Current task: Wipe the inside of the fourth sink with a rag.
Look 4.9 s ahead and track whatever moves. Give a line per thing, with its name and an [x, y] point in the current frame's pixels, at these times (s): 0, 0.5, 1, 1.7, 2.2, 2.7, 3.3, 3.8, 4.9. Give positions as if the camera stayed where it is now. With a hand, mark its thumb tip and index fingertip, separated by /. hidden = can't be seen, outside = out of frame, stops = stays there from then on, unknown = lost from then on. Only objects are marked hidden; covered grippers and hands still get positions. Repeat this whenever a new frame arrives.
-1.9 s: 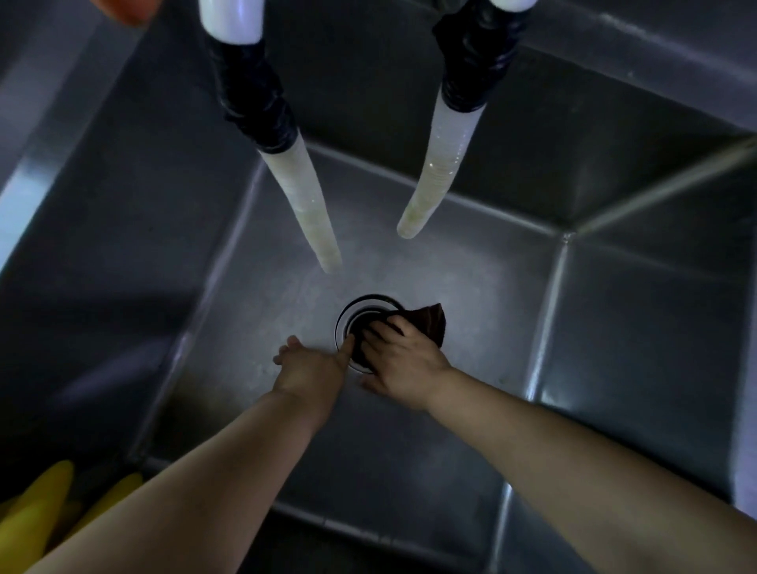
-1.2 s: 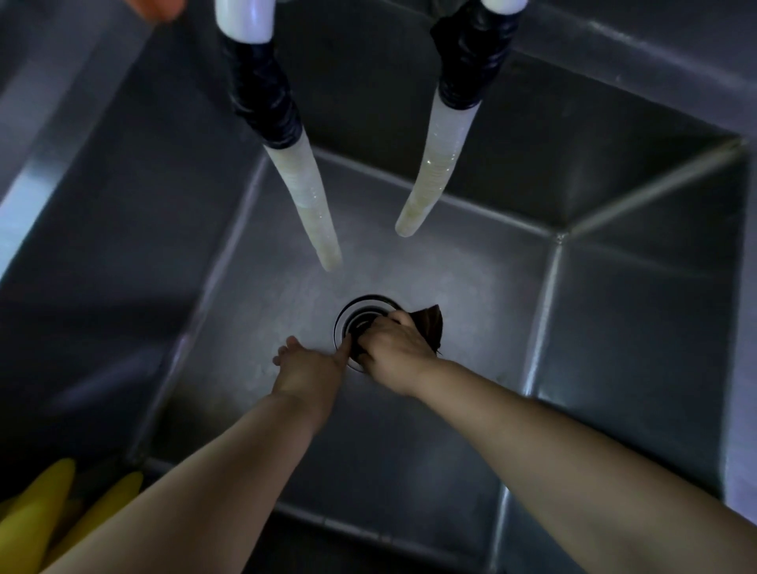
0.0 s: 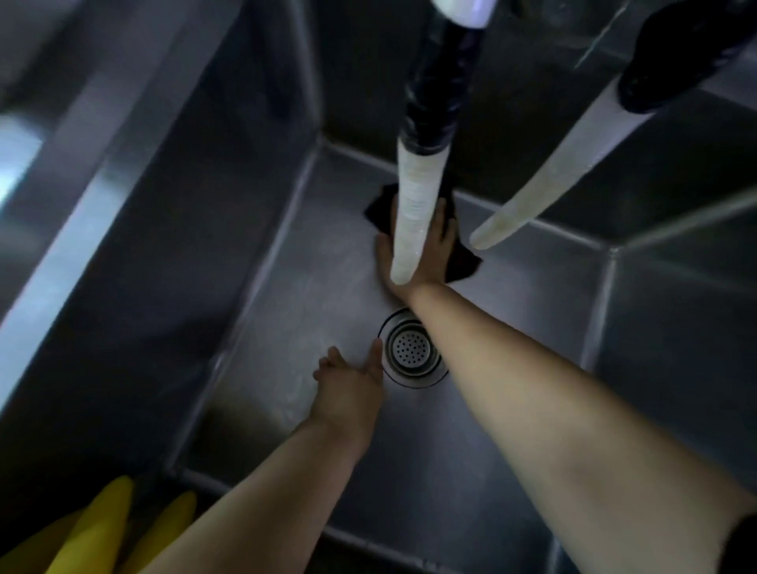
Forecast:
dark brown rag: [423, 231] [403, 210] [535, 291] [513, 299] [558, 307] [530, 466] [275, 426] [502, 525] outside
left hand: [356, 406]/[375, 336] [352, 404]/[374, 335] [351, 415]/[374, 335] [363, 429]/[380, 334] [366, 432]/[383, 335] [339, 399]/[338, 361] [137, 381]/[147, 372] [116, 369]/[100, 389] [116, 365]/[97, 383]
right hand: [374, 234]/[393, 193] [384, 223]/[380, 187] [499, 318]/[509, 283] [485, 323]/[496, 279] [525, 331]/[550, 299] [481, 469]/[538, 452] [268, 496]/[238, 458] [495, 563]/[456, 525] outside

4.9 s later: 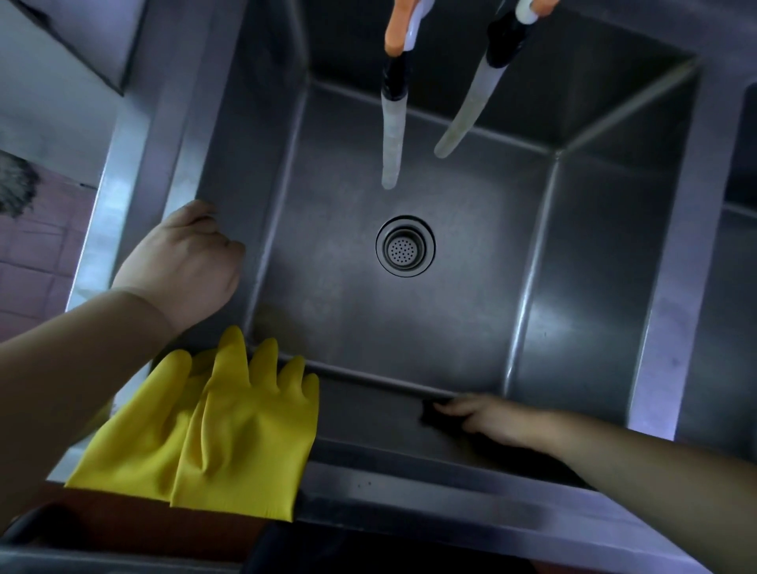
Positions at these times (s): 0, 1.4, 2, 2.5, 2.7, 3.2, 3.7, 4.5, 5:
dark brown rag: [450, 414] [376, 344] [374, 155] [300, 269] [298, 240] [360, 124] [491, 219] [367, 342] [476, 331]
left hand: [226, 250]/[215, 263] [237, 247]/[222, 261] [235, 243]/[221, 259] [230, 245]/[224, 262] [226, 246]/[221, 259] [223, 245]/[221, 258] [225, 239]/[219, 261] [231, 257]/[213, 270] [438, 335]/[448, 331]
right hand: [467, 427]/[436, 404] [376, 380]/[352, 359] [359, 187]/[350, 154] [308, 304]/[288, 295] [302, 263]/[283, 255] [341, 152]/[336, 121] [462, 243]/[468, 217] [387, 381]/[362, 365] [571, 255]/[554, 240]

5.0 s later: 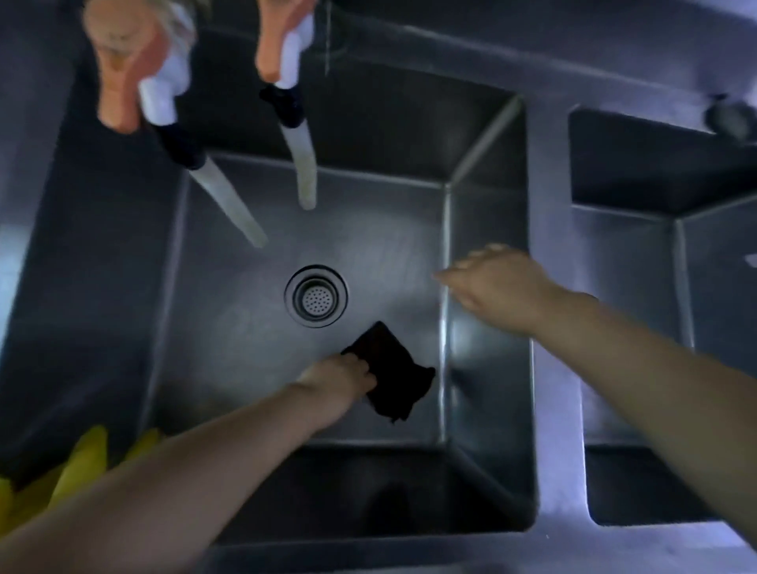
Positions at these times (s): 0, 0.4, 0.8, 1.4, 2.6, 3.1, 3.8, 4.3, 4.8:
dark brown rag: [390, 370] [390, 320] [379, 208] [411, 407] [321, 456] [430, 475] [432, 467] [430, 513] [375, 507]
left hand: [350, 383]/[364, 375] [390, 358]/[399, 324] [407, 231]/[401, 193] [402, 441]/[418, 430] [314, 460]/[333, 440] [416, 497]/[439, 482] [449, 471]/[423, 469] [408, 553]/[425, 513] [366, 548]/[378, 480]
right hand: [449, 281]/[436, 269] [473, 212]/[461, 208] [468, 213]/[453, 210] [472, 216]/[463, 217] [454, 300]/[438, 291] [471, 310]/[450, 301] [463, 351]/[442, 345] [485, 397]/[455, 384] [474, 491]/[405, 427]

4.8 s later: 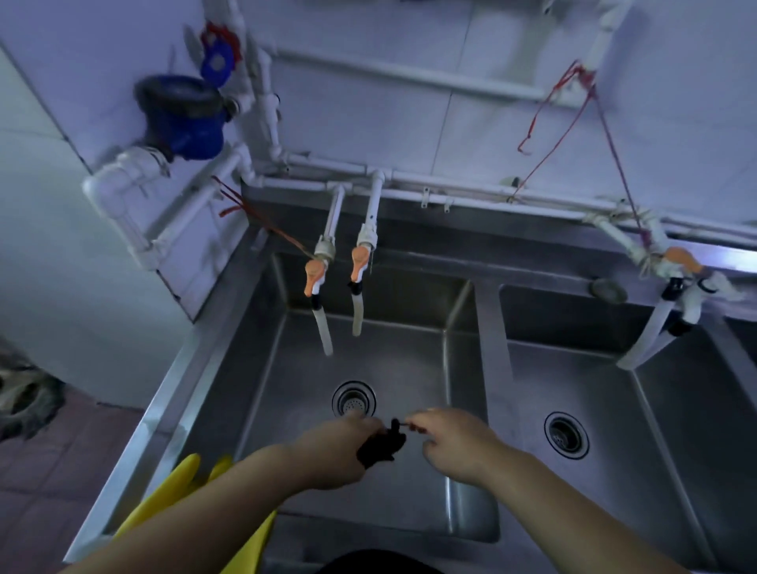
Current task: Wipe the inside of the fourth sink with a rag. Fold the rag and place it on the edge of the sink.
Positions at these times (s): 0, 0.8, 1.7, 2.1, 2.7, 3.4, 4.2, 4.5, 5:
dark brown rag: [381, 444] [381, 463] outside outside outside outside outside outside outside
left hand: [376, 457]/[383, 437] [340, 453]/[340, 459] outside outside outside outside outside outside outside
right hand: [426, 437]/[396, 411] [395, 476]/[395, 486] outside outside outside outside outside outside outside

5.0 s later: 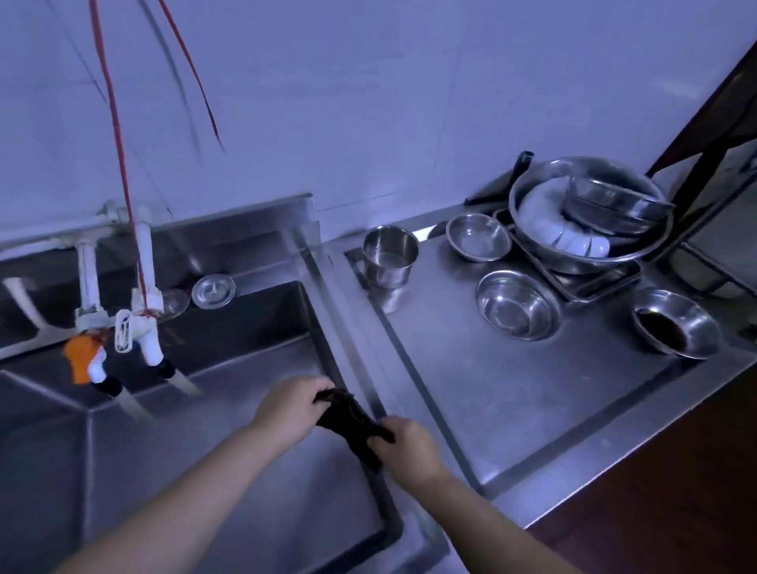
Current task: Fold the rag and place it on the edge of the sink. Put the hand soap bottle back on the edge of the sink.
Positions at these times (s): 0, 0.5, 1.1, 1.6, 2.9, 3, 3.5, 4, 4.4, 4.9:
dark brown rag: [351, 425] [377, 387] [367, 383] stops
white hand soap bottle with pink pump: outside outside outside outside outside outside [244, 444] [251, 282] [245, 258] [242, 255]
left hand: [324, 399]/[331, 400] [377, 344]/[382, 330] [372, 400]/[352, 357] [248, 455]/[249, 434] outside outside [31, 532]/[50, 521] [139, 424]/[153, 416] [148, 422]/[161, 411] [158, 423]/[170, 412]
right hand: [376, 438]/[381, 447] [395, 387]/[412, 390] [383, 396]/[373, 374] [329, 419]/[313, 412] outside outside [183, 429]/[201, 420] [226, 262]/[239, 257] [227, 233]/[235, 230] [226, 227]/[233, 216]

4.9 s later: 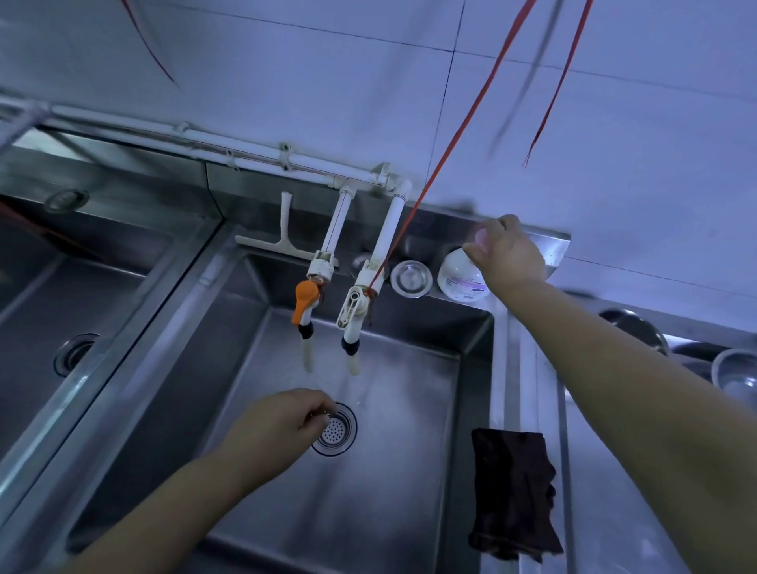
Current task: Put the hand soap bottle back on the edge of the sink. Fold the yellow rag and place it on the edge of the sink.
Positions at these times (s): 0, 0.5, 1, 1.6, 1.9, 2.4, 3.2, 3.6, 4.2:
left hand: [327, 408]/[338, 402] [241, 444]/[259, 430] outside outside outside outside outside outside outside
right hand: [475, 246]/[485, 236] [393, 366]/[403, 378] outside outside outside outside outside outside outside

